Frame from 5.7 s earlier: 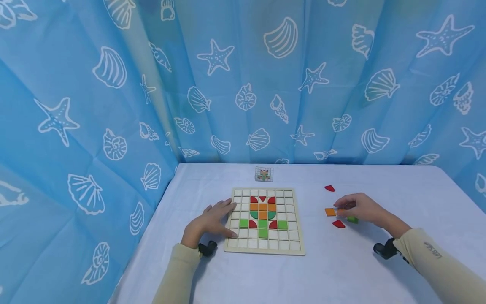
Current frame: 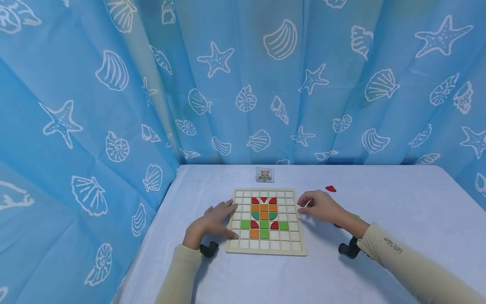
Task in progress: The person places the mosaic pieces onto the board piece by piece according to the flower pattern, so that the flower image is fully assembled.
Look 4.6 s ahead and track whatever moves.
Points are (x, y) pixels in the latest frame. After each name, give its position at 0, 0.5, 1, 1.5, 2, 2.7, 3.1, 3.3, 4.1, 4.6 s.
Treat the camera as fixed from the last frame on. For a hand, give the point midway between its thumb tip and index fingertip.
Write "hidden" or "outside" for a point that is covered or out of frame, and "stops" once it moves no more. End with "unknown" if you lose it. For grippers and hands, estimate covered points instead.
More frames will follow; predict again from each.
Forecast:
red quarter-circle mosaic tile: (331, 188) (331, 188) (330, 187) (331, 190) (331, 191) (305, 192) (285, 201) (276, 207) (246, 230) (245, 231)
right hand: (299, 206) (325, 191) (328, 188) (330, 191) (330, 193) (305, 193) (286, 201) (277, 207) (249, 227) (248, 228)

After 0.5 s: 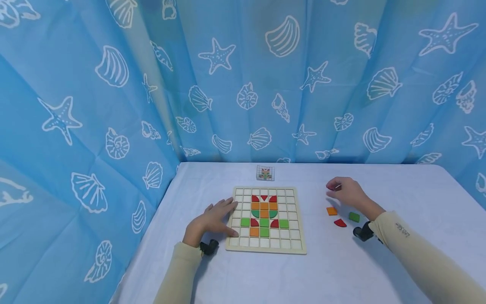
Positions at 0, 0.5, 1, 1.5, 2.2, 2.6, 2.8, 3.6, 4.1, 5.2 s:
red quarter-circle mosaic tile: (330, 187) (331, 186) (332, 189) (332, 190) (306, 191) (286, 199) (276, 205) (246, 228) stops
right hand: (325, 190) (329, 186) (330, 190) (330, 191) (305, 192) (287, 200) (278, 205) (249, 225) stops

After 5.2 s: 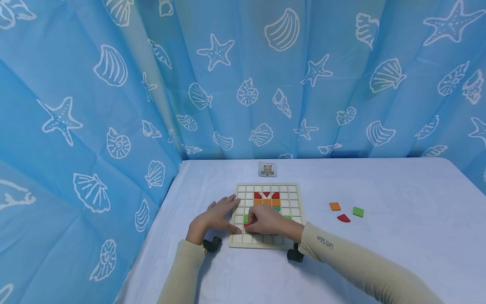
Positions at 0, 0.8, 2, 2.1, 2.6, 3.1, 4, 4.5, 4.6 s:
orange square mosaic tile: (335, 206) (335, 206) (335, 206) (335, 207) (336, 206) (336, 205) (336, 198) (326, 193) (322, 198)
right hand: (252, 224) (280, 212) (330, 198) (331, 199) (331, 204) (332, 205) (332, 199) (325, 192) (322, 196)

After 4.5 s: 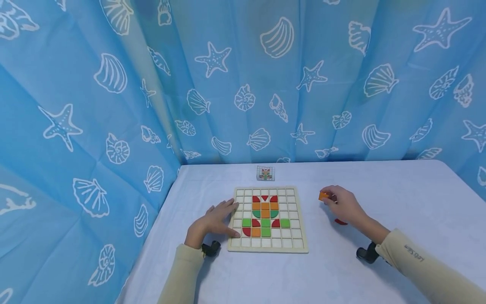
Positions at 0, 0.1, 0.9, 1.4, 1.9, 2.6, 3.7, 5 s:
orange square mosaic tile: (323, 196) (319, 200) (293, 217) (283, 224) (276, 231) stops
right hand: (323, 195) (319, 199) (294, 213) (285, 219) (278, 225) (279, 230) (306, 216) (337, 220)

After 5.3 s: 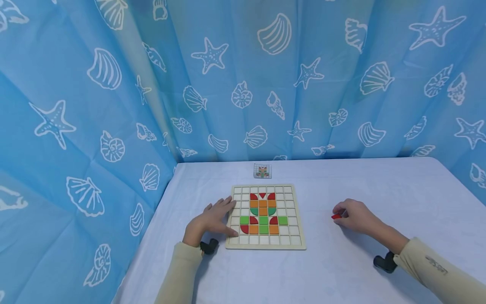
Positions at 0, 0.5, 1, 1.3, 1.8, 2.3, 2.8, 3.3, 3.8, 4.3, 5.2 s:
red quarter-circle mosaic tile: (336, 216) (336, 215) (333, 210) (329, 207) (321, 206) (307, 209) (292, 220) (286, 228) stops
right hand: (333, 216) (334, 216) (328, 213) (324, 206) (318, 203) (306, 207) (293, 214) (287, 221) stops

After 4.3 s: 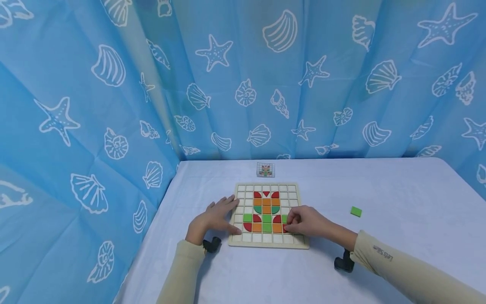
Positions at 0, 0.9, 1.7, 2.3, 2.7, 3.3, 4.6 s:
right hand: (288, 223) (290, 222) (309, 200) (333, 190) (344, 193) (347, 202) (351, 210)

